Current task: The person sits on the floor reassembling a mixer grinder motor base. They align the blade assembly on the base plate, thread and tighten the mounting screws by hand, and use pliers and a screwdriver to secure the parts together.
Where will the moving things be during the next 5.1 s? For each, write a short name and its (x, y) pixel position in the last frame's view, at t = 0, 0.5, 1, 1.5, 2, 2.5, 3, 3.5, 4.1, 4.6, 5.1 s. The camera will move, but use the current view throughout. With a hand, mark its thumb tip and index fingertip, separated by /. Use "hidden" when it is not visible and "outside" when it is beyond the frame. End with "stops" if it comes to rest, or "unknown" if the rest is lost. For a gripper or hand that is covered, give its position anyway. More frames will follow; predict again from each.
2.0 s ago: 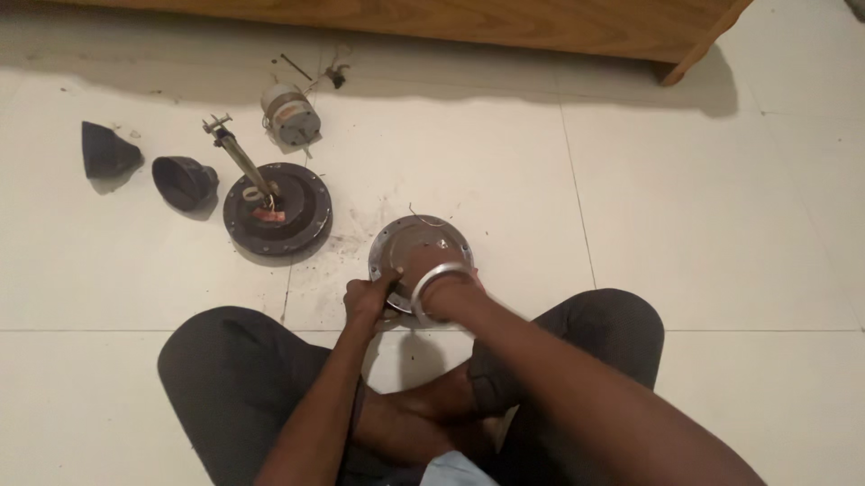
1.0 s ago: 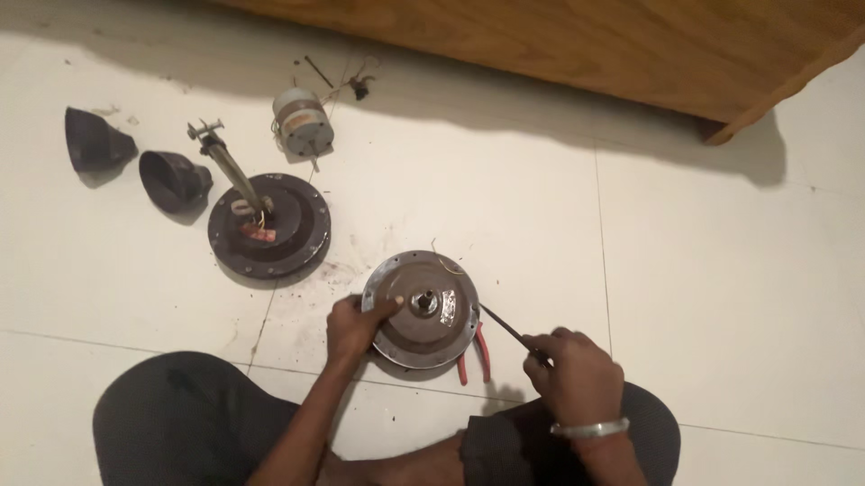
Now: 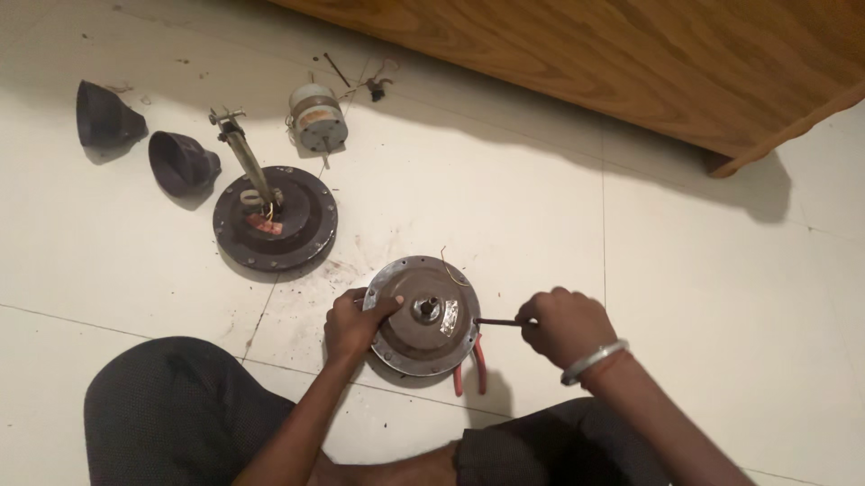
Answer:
black loop-handled screwdriver: (532, 323) (499, 300) (523, 307) (539, 317) (523, 304) (532, 314) (532, 303) stops
right hand: (527, 326)/(524, 325) (505, 302)/(516, 303) (527, 310)/(525, 314) (544, 321)/(531, 319) (532, 300)/(534, 308) (542, 316)/(526, 314) (543, 304)/(534, 307) (527, 316)/(524, 306) (535, 305)/(530, 301) (540, 302)/(522, 296) (541, 306)/(519, 300)

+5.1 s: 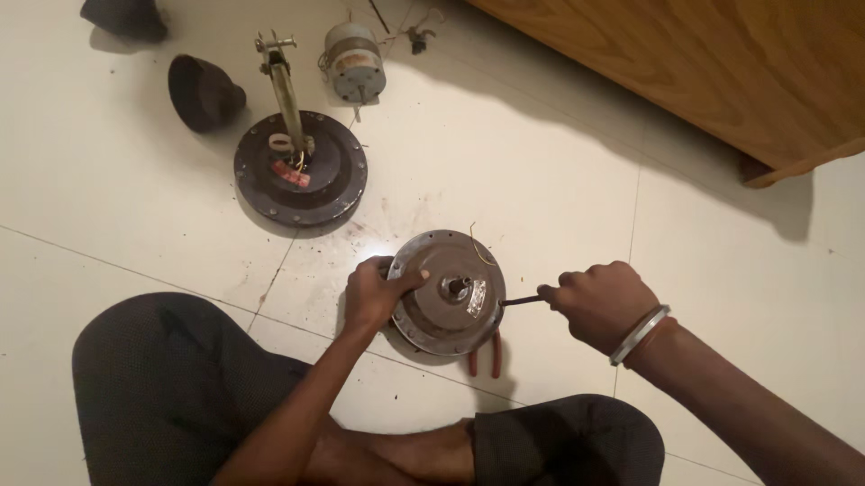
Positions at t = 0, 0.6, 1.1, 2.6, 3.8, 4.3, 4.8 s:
brown round motor housing with silver rim: (447, 293) (434, 279) stops
black loop-handled screwdriver: (558, 297) (551, 302) (548, 306) (541, 301) (523, 284) (556, 285) (560, 305)
left hand: (426, 276)/(405, 273) (401, 241)/(368, 224) (435, 275)/(395, 254) (437, 275)/(392, 246) stops
right hand: (574, 303)/(549, 292) (561, 309)/(544, 309) (558, 322)/(545, 309) (544, 309)/(562, 311) (531, 305)/(536, 308) (521, 294)/(540, 294) (531, 316)/(537, 316)

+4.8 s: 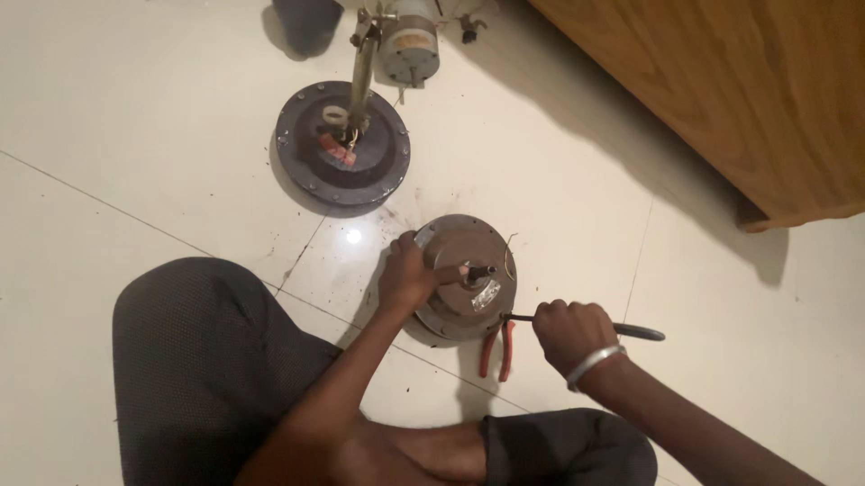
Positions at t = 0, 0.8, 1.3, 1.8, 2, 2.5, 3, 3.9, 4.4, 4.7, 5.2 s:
black loop-handled screwdriver: (581, 325) (571, 298) (582, 315) (571, 304) (564, 309) (570, 321) (565, 346) (551, 350) (554, 355) (556, 357) (571, 366)
left hand: (466, 275)/(414, 238) (432, 235)/(407, 223) (431, 240)/(413, 233) (428, 242)/(408, 235) (424, 239)/(406, 231) (425, 242)/(408, 234) (499, 297)/(490, 275) (499, 316)/(485, 304) (496, 319)/(488, 311) (492, 307)/(488, 303) (497, 312)/(492, 302)
right hand: (551, 331)/(556, 332) (544, 325)/(548, 325) (528, 316)/(544, 314) (523, 319)/(524, 320) (525, 321)/(535, 326) (511, 318)/(515, 323) (523, 333)/(539, 335) (513, 334)/(525, 322) (513, 332)/(519, 327) (510, 333)/(516, 323) (508, 329)/(512, 320)

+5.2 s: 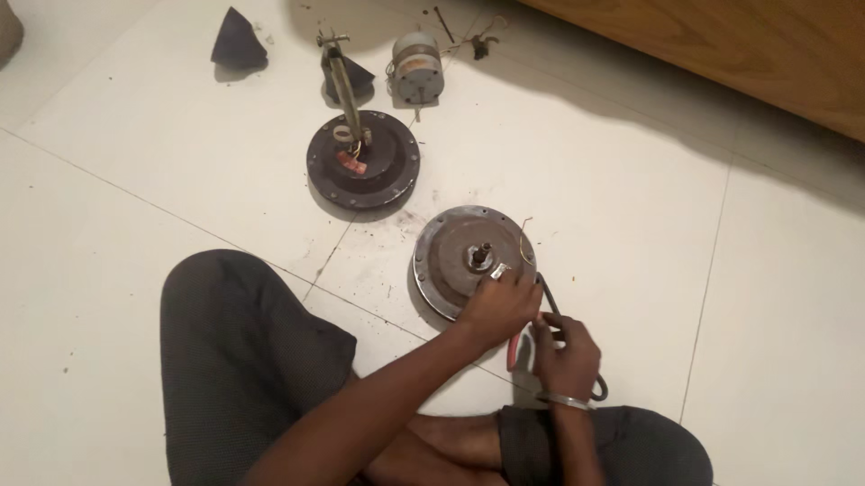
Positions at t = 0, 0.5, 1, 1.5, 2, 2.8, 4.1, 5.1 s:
brown round motor housing with silver rim: (474, 266) (476, 266) (483, 235) (495, 198) (482, 226) (471, 255) stops
black loop-handled screwdriver: (568, 335) (567, 346) (567, 346) (567, 346) (567, 346) (567, 346) (567, 346) (583, 347)
left hand: (530, 306)/(522, 295) (429, 277)/(409, 298) (459, 213)/(447, 231) (467, 159)/(463, 177) (454, 214)/(442, 235) (417, 273)/(418, 254) (410, 265)/(407, 267) (415, 249)/(411, 247)
right hand: (541, 322)/(547, 313) (506, 297)/(499, 305) (517, 235)/(509, 257) (532, 185)/(520, 194) (506, 258)/(500, 265) (503, 290)/(515, 286) (505, 293)/(511, 281) (581, 363)/(596, 365)

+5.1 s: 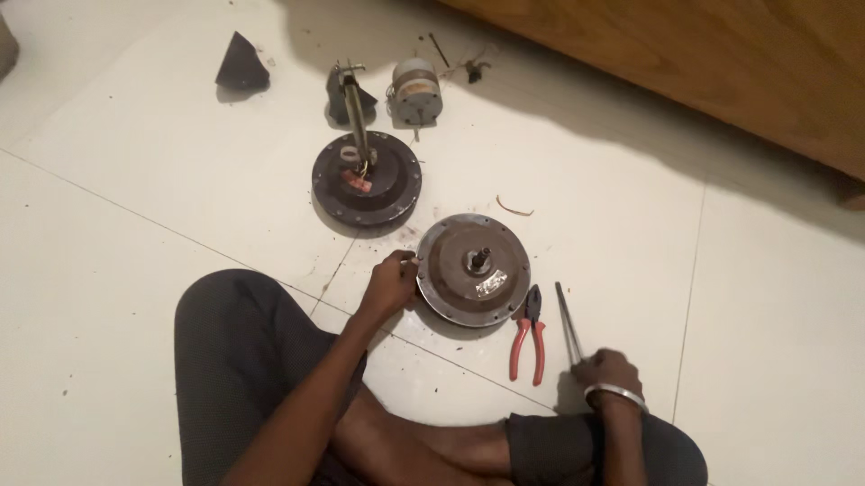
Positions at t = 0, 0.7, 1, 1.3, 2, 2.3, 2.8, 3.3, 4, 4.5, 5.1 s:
black loop-handled screwdriver: (580, 355) (570, 361) (561, 371) (558, 370) (549, 359) (546, 353) (538, 344) (535, 332) (511, 300) (510, 288) (518, 297)
left hand: (416, 265)/(411, 263) (417, 278)/(427, 285) (425, 279)/(423, 296) (435, 310)/(431, 323) (436, 306)/(434, 319) (434, 304)/(432, 320) (435, 304)/(434, 316) (436, 305)/(436, 313) (437, 303)/(437, 309) (436, 305)/(431, 312) (439, 308)/(433, 322)
right hand: (576, 371)/(590, 372) (568, 373)/(580, 363) (562, 378)/(574, 372) (563, 375)/(578, 372) (550, 380)/(564, 379) (548, 379)/(560, 376) (545, 374)/(554, 370) (544, 360)/(551, 356) (510, 297)/(532, 309) (512, 294)/(524, 308) (532, 281)/(547, 313)

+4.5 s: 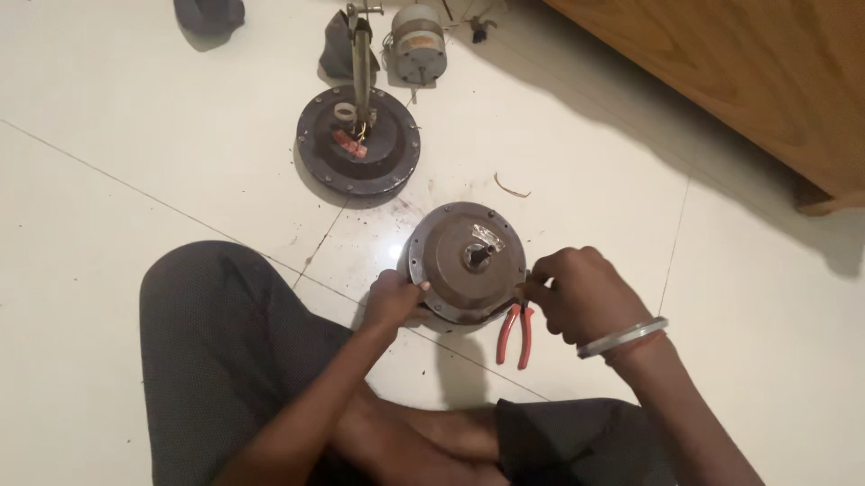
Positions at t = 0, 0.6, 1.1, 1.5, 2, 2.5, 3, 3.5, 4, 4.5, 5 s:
black loop-handled screwdriver: (541, 288) (546, 299) (543, 300) (545, 301) (547, 301) (548, 313) (545, 305) (539, 292) (518, 300) hidden hidden
right hand: (524, 286)/(533, 300) (546, 273)/(555, 306) (540, 276)/(550, 313) (544, 277)/(550, 309) (547, 276)/(554, 317) (546, 294)/(555, 329) (549, 296)/(559, 312) (541, 301)/(558, 312) (529, 293)/(535, 282) (525, 299)/(520, 293) (514, 304)/(529, 314)

